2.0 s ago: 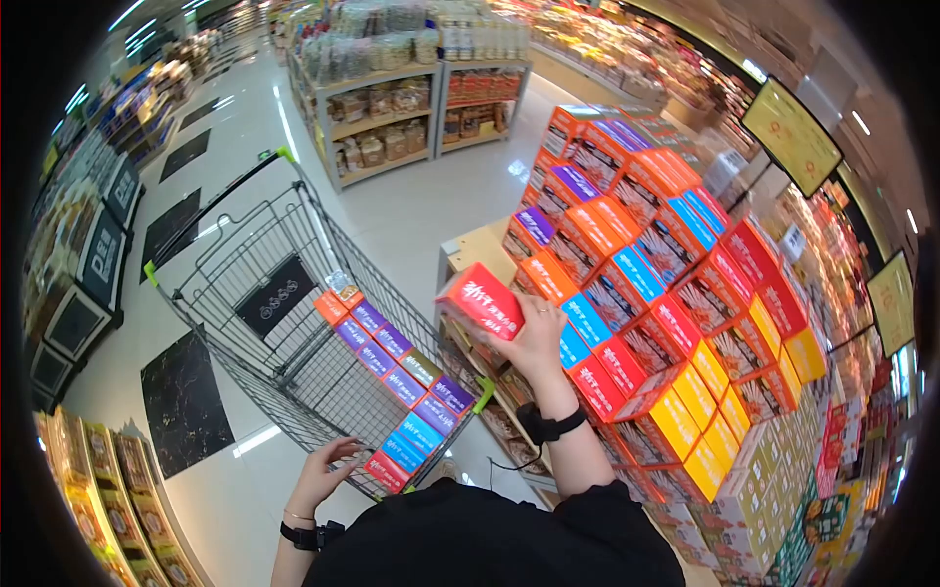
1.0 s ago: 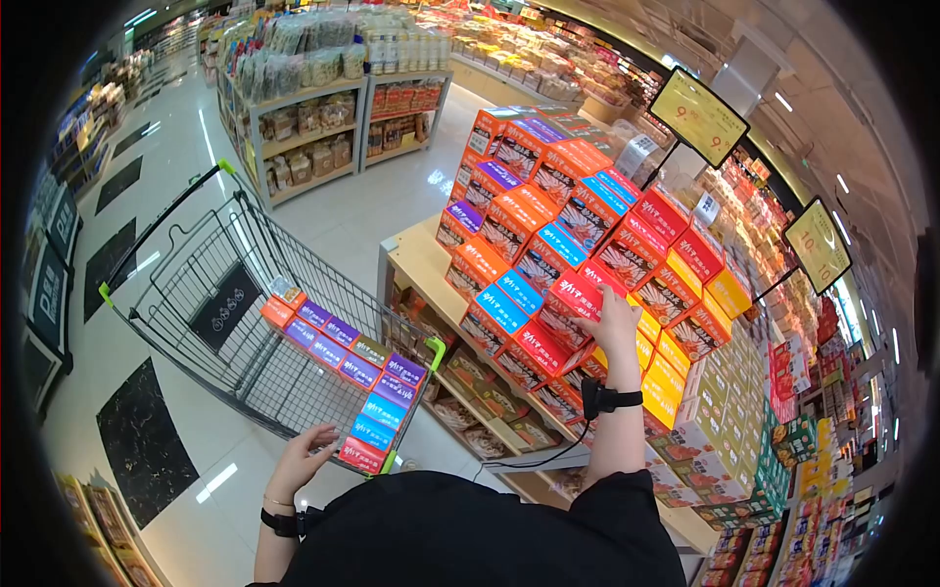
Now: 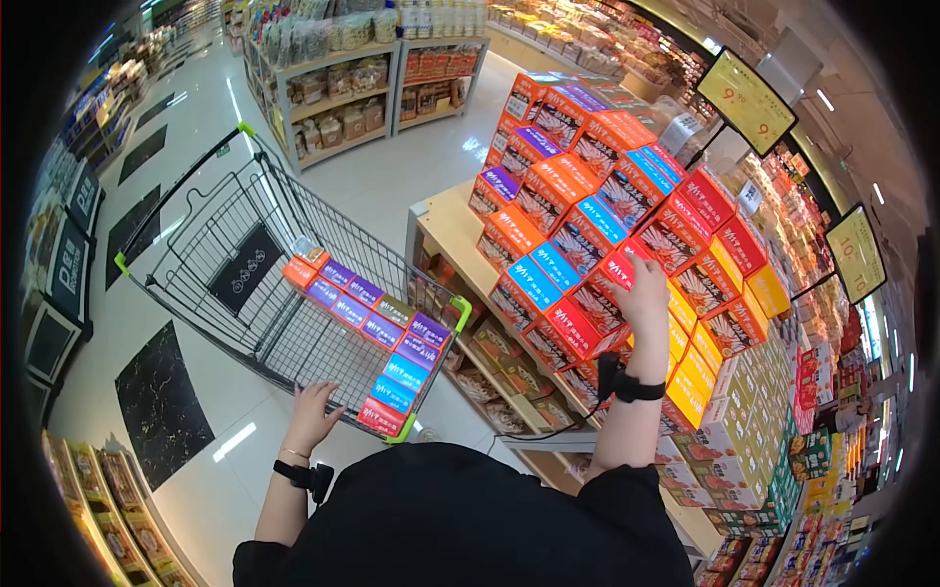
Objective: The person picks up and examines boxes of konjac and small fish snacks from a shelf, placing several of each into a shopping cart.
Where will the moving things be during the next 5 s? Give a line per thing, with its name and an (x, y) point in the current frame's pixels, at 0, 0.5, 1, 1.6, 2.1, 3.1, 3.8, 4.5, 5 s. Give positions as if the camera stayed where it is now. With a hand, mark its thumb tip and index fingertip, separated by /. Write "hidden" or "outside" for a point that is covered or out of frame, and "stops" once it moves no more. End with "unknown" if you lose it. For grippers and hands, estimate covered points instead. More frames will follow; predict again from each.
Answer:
red-topped orange snack box: (382, 418) (382, 418) (382, 418) (382, 418) (336, 410) (404, 414) (421, 488) (596, 419) (567, 413)
left hand: (345, 411)/(335, 386) (345, 421)/(333, 407) (343, 423)/(331, 409) (344, 423)/(329, 408) (334, 431)/(319, 412) (254, 417)/(256, 408) (404, 480)/(422, 436) (568, 410)/(564, 385) (532, 402)/(528, 379)
right hand: (609, 286)/(627, 255) (506, 314)/(503, 280) (378, 384)/(352, 371) (398, 420)/(355, 408) (360, 418)/(317, 396) (406, 428)/(427, 402) (445, 497)/(450, 424) (609, 439)/(602, 420) (594, 431)/(580, 412)

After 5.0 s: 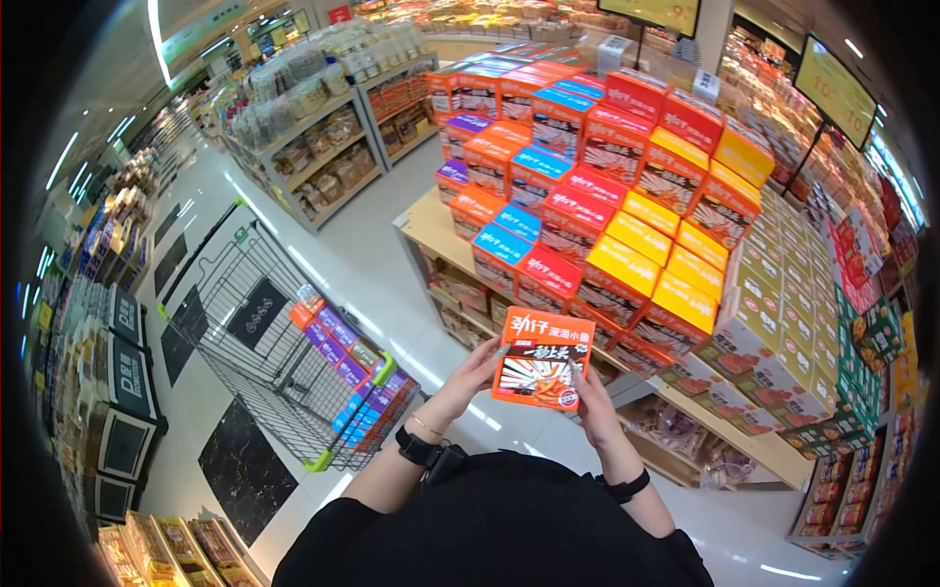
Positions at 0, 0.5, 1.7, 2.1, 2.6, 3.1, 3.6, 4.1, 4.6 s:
red-topped orange snack box: (542, 360) (511, 320) (527, 378) (586, 408) (540, 378) (581, 421) (554, 390) (513, 245) (555, 234)
left hand: (495, 355)/(499, 337) (389, 320)/(415, 321) (458, 350)/(486, 354) (559, 409)/(570, 385) (539, 386)/(582, 400) (560, 407)/(558, 397) (532, 413)/(548, 350) (498, 263)/(507, 219) (533, 249)/(532, 190)
right hand: (578, 372)/(565, 358) (512, 332)/(474, 327) (557, 405)/(526, 386) (600, 452)/(632, 422) (642, 496)/(647, 437) (617, 454)/(632, 411) (560, 441)/(615, 374) (535, 354)/(574, 297) (555, 395)/(591, 356)

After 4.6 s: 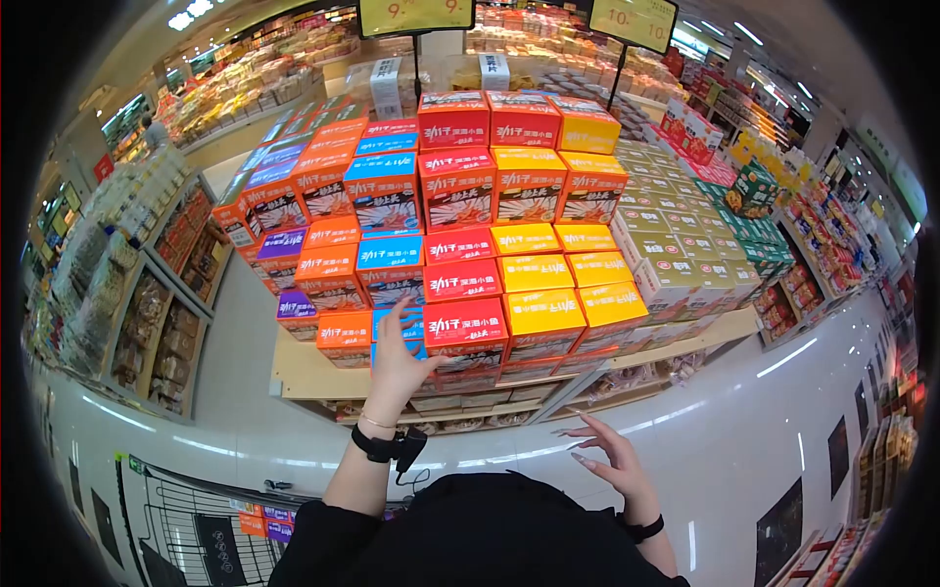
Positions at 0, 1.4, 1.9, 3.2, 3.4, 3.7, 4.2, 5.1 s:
blue-topped orange snack box: (388, 586) (388, 586) (388, 586) (386, 583) (391, 572) (385, 575) (391, 564) outside
left hand: (454, 357)/(410, 297) (399, 511)/(361, 505) outside outside outside outside outside outside
right hand: (583, 465)/(583, 414) (603, 423)/(588, 409) (501, 505)/(475, 498) outside (396, 580)/outside (393, 583)/outside (386, 566)/(368, 585) outside

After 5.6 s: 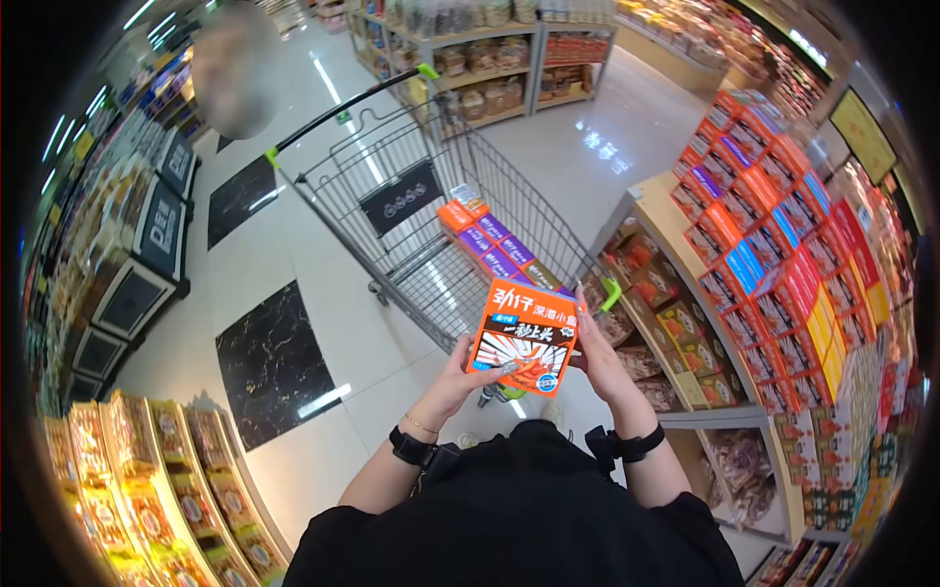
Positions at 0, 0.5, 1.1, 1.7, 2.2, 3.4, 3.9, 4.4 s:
blue-topped orange snack box: (524, 336) (652, 393) (753, 456) (762, 424) (745, 452) (778, 235) (773, 243) (770, 244)
left hand: (499, 368)/(491, 338) (606, 410)/(605, 383) (743, 443)/(751, 463) (741, 435)/(730, 412) (696, 466)/(716, 418) (577, 374)/(571, 334) (622, 368)/(617, 333) (557, 370)/(548, 344)
right hand: (586, 318)/(580, 292) (701, 376)/(688, 347) (803, 474)/(800, 442) (789, 486)/(792, 458) (748, 472)/(778, 410) (767, 249)/(773, 203) (767, 255)/(768, 213) (768, 254)/(759, 210)

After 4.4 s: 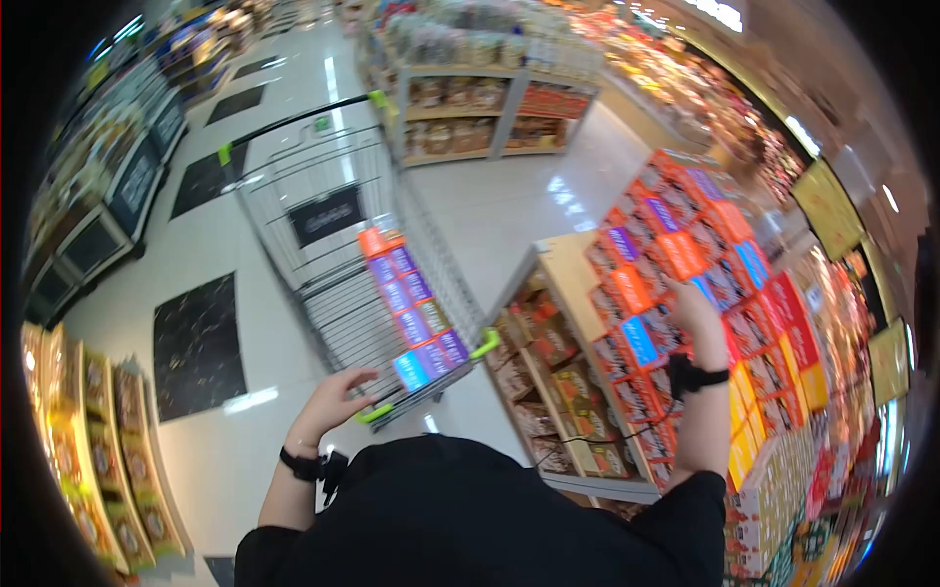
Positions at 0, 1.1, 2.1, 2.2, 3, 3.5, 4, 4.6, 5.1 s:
blue-topped orange snack box: (411, 371) (411, 371) (409, 383) (409, 385) (332, 304) (319, 342) (384, 374) (628, 549) (619, 550)
left hand: (376, 399)/(375, 373) (277, 432)/(271, 419) (315, 503)/(302, 497) (314, 504)/(300, 498) (259, 379)/(244, 355) (297, 354)/(311, 333) (349, 388)/(367, 359) (474, 546)/(506, 510) (552, 571)/(573, 547)
right hand: (665, 323)/(661, 274) (384, 326)/(375, 322) (391, 375)/(400, 368) (389, 371)/(397, 359) (345, 305)/(332, 251) (349, 311)/(375, 265) (397, 404)/(416, 375) (600, 555)/(603, 525) (636, 573)/(622, 554)

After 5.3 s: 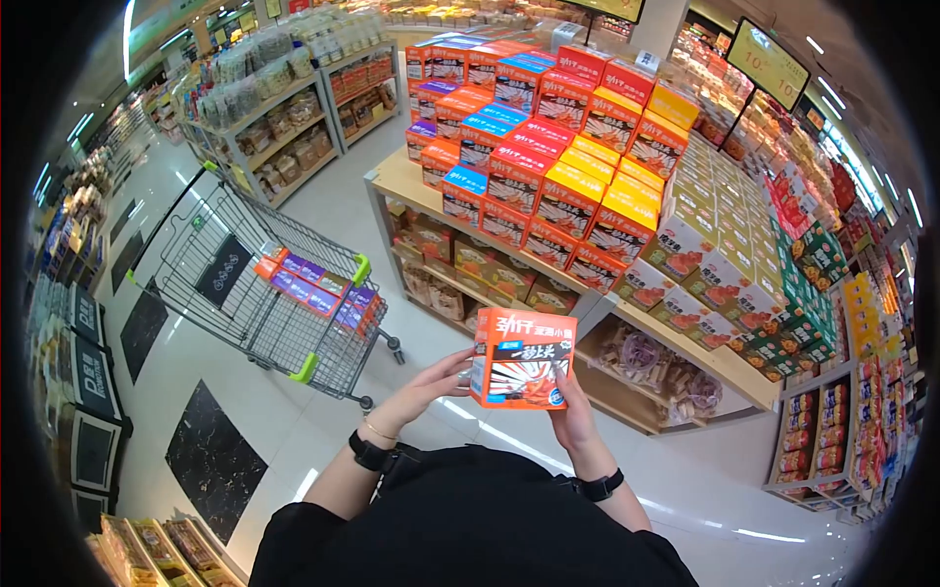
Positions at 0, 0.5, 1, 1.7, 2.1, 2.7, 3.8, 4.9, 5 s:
blue-topped orange snack box: (524, 360) (448, 371) (332, 329) (426, 137) (453, 145) (456, 141) (424, 146) hidden hidden
left hand: (460, 377)/(473, 348) (431, 384)/(426, 330) (314, 355)/(320, 311) (276, 305)/(278, 289) (299, 291)/(300, 277) (331, 278)/(331, 265) (277, 362)/(269, 363) (235, 350)/(230, 332) (235, 346)/(231, 328)
right hand: (565, 371)/(548, 354) (468, 387)/(487, 338) (350, 348)/(368, 289) (431, 158)/(429, 115) (457, 165)/(460, 126) (458, 160)/(462, 120) (350, 266)/(337, 235) (247, 248)/(250, 242) (237, 258)/(240, 252)

